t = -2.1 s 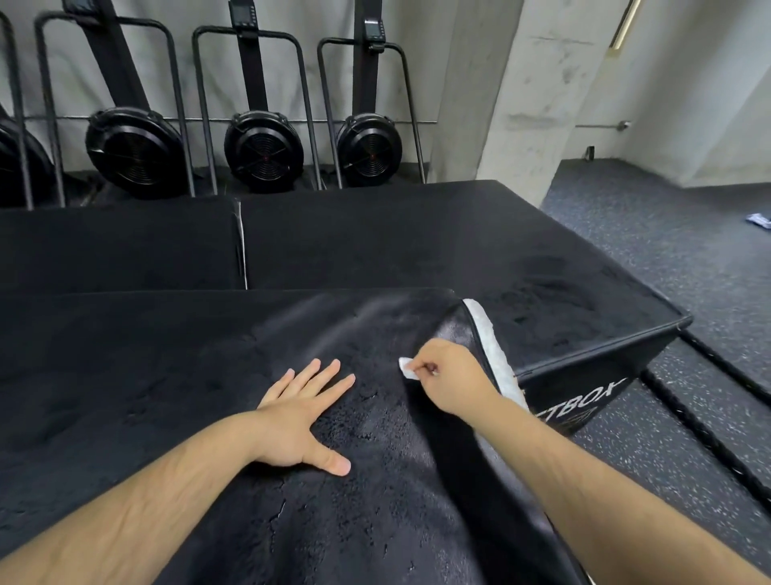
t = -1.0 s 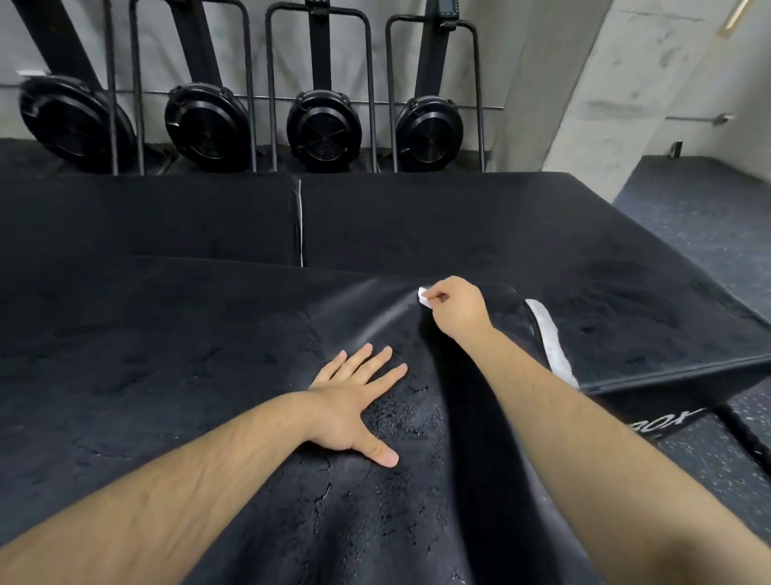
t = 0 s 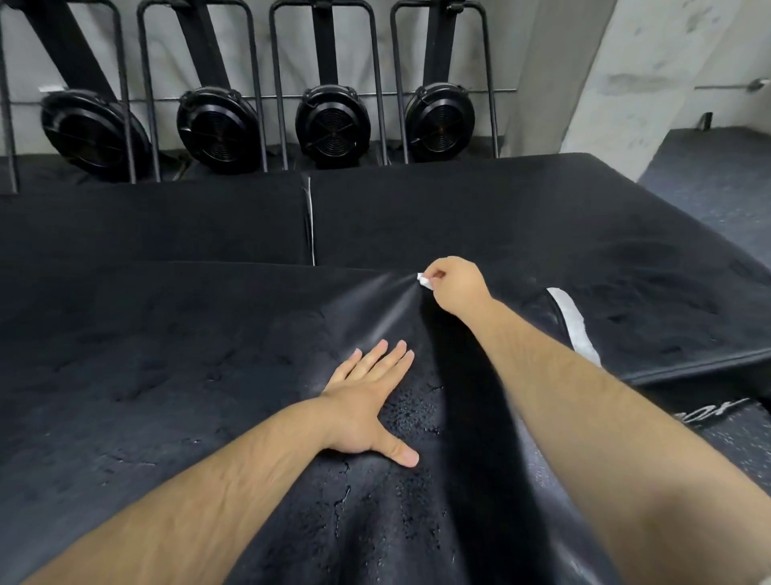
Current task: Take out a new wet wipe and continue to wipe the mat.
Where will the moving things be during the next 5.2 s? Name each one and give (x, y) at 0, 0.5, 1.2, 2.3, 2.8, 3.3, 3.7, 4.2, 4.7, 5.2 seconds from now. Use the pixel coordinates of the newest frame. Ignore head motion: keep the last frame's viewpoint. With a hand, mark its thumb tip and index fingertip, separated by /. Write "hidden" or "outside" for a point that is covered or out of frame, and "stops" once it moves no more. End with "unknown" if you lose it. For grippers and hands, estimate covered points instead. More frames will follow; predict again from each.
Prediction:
folded white wet wipe: (425, 281) (420, 387) (431, 396) (436, 459) (425, 508) (463, 478) (457, 525) (422, 568) outside (455, 583)
left hand: (418, 462)/(415, 349) (416, 469)/(414, 353) (416, 466)/(414, 353) (412, 497)/(403, 403) (414, 567)/(397, 469) (412, 570)/(400, 474) outside/(408, 537) outside/(404, 558) outside outside
right hand: (431, 281)/(427, 284) (432, 387)/(423, 390) (449, 403)/(439, 414) (447, 463)/(446, 491) (433, 513)/(430, 530) (472, 480)/(469, 488) (476, 525)/(460, 525) (434, 562)/(424, 567) outside outside

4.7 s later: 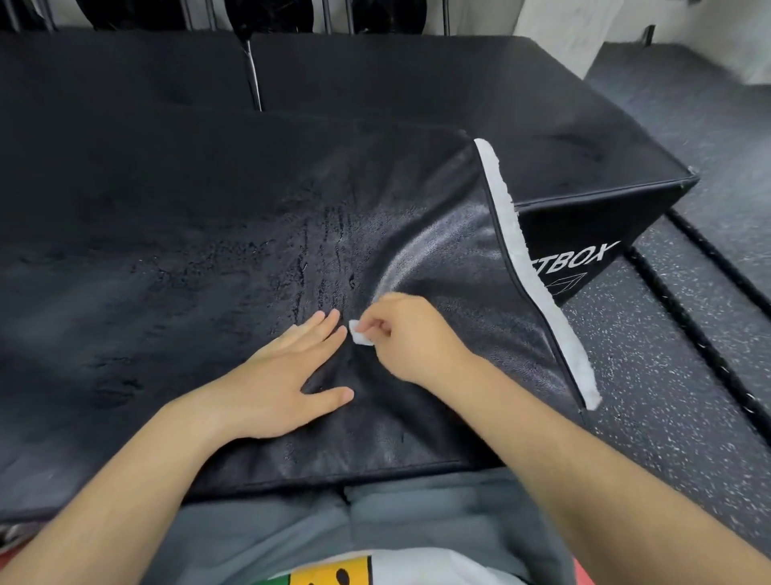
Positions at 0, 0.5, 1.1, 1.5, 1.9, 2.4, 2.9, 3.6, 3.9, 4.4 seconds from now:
folded white wet wipe: (360, 332) (388, 306) (391, 344) (413, 332) (393, 343) (398, 424) (416, 460) (321, 464) (286, 463) (325, 395)
left hand: (353, 389)/(349, 316) (353, 387)/(347, 318) (354, 391)/(350, 318) (355, 390)/(348, 320) (353, 418)/(364, 352) (354, 419)/(361, 355) (316, 413)/(348, 360) (294, 419)/(326, 368) (284, 466)/(319, 400) (285, 459)/(312, 386)
right hand: (374, 331)/(362, 335) (402, 305)/(390, 312) (406, 347)/(394, 360) (422, 334)/(419, 348) (408, 341)/(398, 357) (416, 421)/(401, 432) (438, 451)/(418, 469) (335, 458)/(315, 470) (294, 461)/(281, 474) (325, 389)/(320, 407)

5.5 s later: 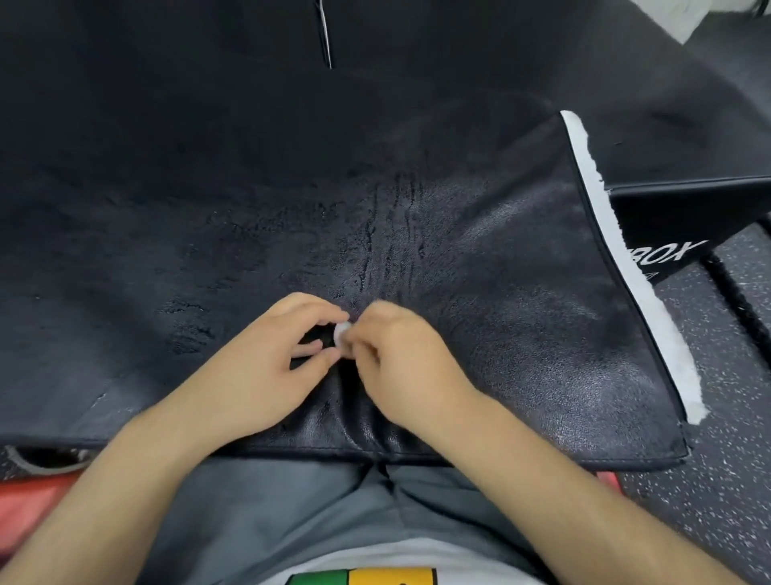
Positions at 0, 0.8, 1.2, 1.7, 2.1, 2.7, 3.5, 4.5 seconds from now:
folded white wet wipe: (343, 337) (379, 331) (355, 292) (404, 263) (416, 257) (371, 270) (385, 231) (388, 199)
left hand: (334, 353)/(353, 320) (362, 324)/(355, 259) (356, 317)/(328, 241) (372, 301)/(338, 214) (376, 307)/(350, 218) (373, 309)/(347, 223) (363, 307)/(345, 230) (374, 272)/(346, 177)
right hand: (352, 342)/(344, 358) (382, 323)/(378, 348) (366, 290)/(361, 307) (419, 265)/(411, 276) (428, 260)/(418, 271) (390, 287)/(376, 282) (347, 256)/(365, 247) (360, 232)/(370, 200)

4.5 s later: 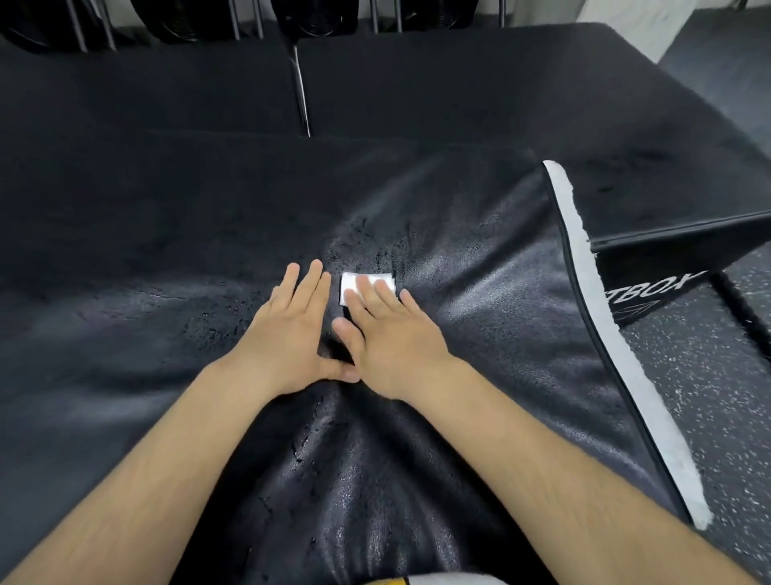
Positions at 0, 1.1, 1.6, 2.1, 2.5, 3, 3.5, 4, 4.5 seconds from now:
folded white wet wipe: (367, 288) (399, 257) (363, 255) (369, 250) (388, 248) (357, 230) (378, 226) (373, 225) (390, 185)
left hand: (357, 369)/(323, 267) (354, 307)/(335, 228) (343, 296)/(338, 222) (350, 299)/(337, 223) (359, 299)/(339, 222) (342, 296)/(319, 207) (357, 278)/(334, 190) (354, 275)/(340, 187) (366, 275)/(339, 189)
right hand: (339, 330)/(350, 287) (376, 286)/(387, 255) (335, 285)/(349, 253) (337, 280)/(358, 250) (360, 275)/(375, 246) (334, 255)/(345, 228) (348, 246)/(362, 230) (351, 242)/(356, 236) (375, 202)/(376, 185)

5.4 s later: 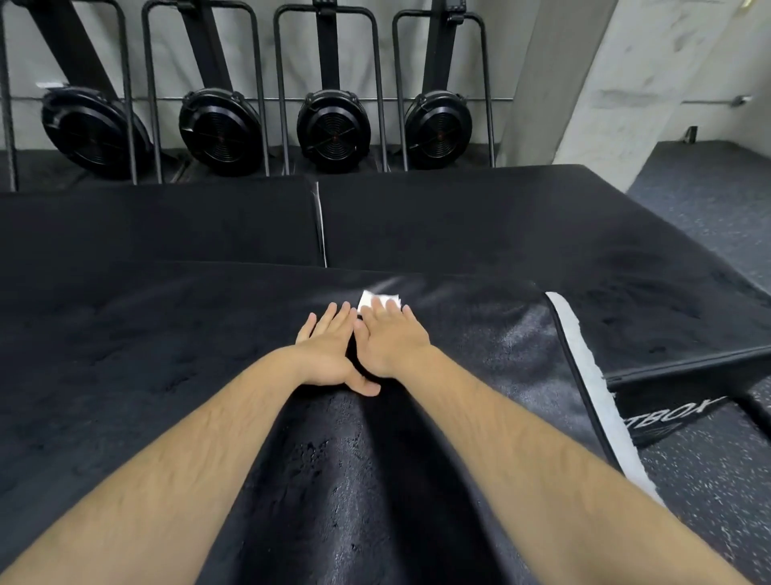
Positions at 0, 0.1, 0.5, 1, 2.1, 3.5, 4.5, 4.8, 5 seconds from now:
folded white wet wipe: (378, 303) (379, 315) (405, 293) (381, 290) (367, 319) (321, 273) (323, 287) (322, 324) (320, 322)
left hand: (378, 392)/(354, 306) (376, 392)/(354, 307) (380, 390)/(356, 307) (381, 391)/(354, 305) (348, 385)/(325, 305) (322, 388)/(297, 309) stops
right hand: (358, 322)/(363, 307) (364, 337)/(366, 320) (397, 311)/(395, 297) (377, 308)/(372, 299) (361, 326)/(360, 316) (326, 275)/(331, 276) (316, 292)/(324, 283) (318, 332)/(325, 316) (315, 326)/(322, 314)

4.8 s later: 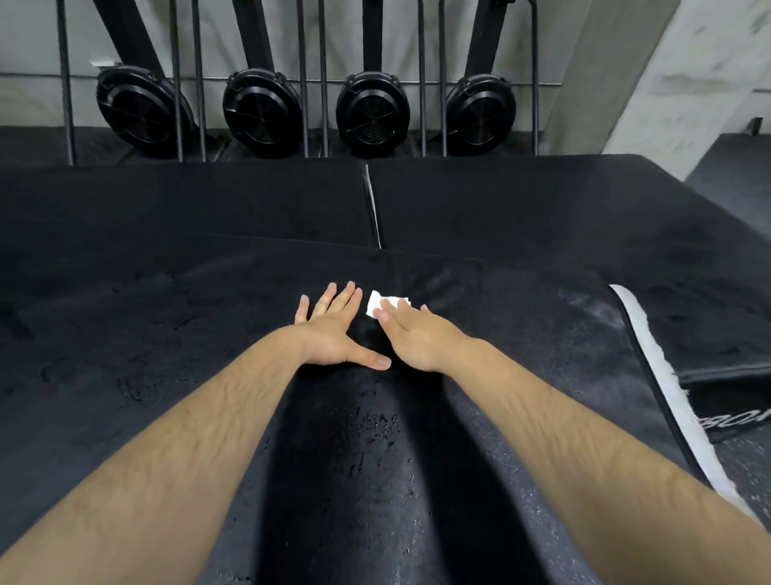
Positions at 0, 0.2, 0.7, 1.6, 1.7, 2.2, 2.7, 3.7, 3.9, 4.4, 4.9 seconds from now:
folded white wet wipe: (387, 305) (384, 303) (379, 306) (381, 340) (380, 350) (385, 346) (382, 350) (383, 370) (382, 371) (380, 373) (382, 396)
left hand: (390, 366)/(359, 289) (390, 366)/(360, 291) (389, 365)/(359, 289) (368, 402)/(364, 317) (355, 397)/(365, 318) (341, 395)/(372, 318) (339, 392)/(369, 325) (343, 406)/(366, 355) (342, 409)/(365, 357) (341, 410)/(366, 359) (347, 411)/(380, 373)
right hand: (385, 312)/(388, 297) (381, 307)/(384, 296) (382, 328)/(374, 307) (370, 367)/(367, 343) (376, 378)/(369, 351) (377, 371)/(371, 347) (366, 379)/(369, 349) (365, 405)/(363, 366) (365, 405)/(362, 365) (365, 408)/(363, 368) (366, 432)/(365, 392)

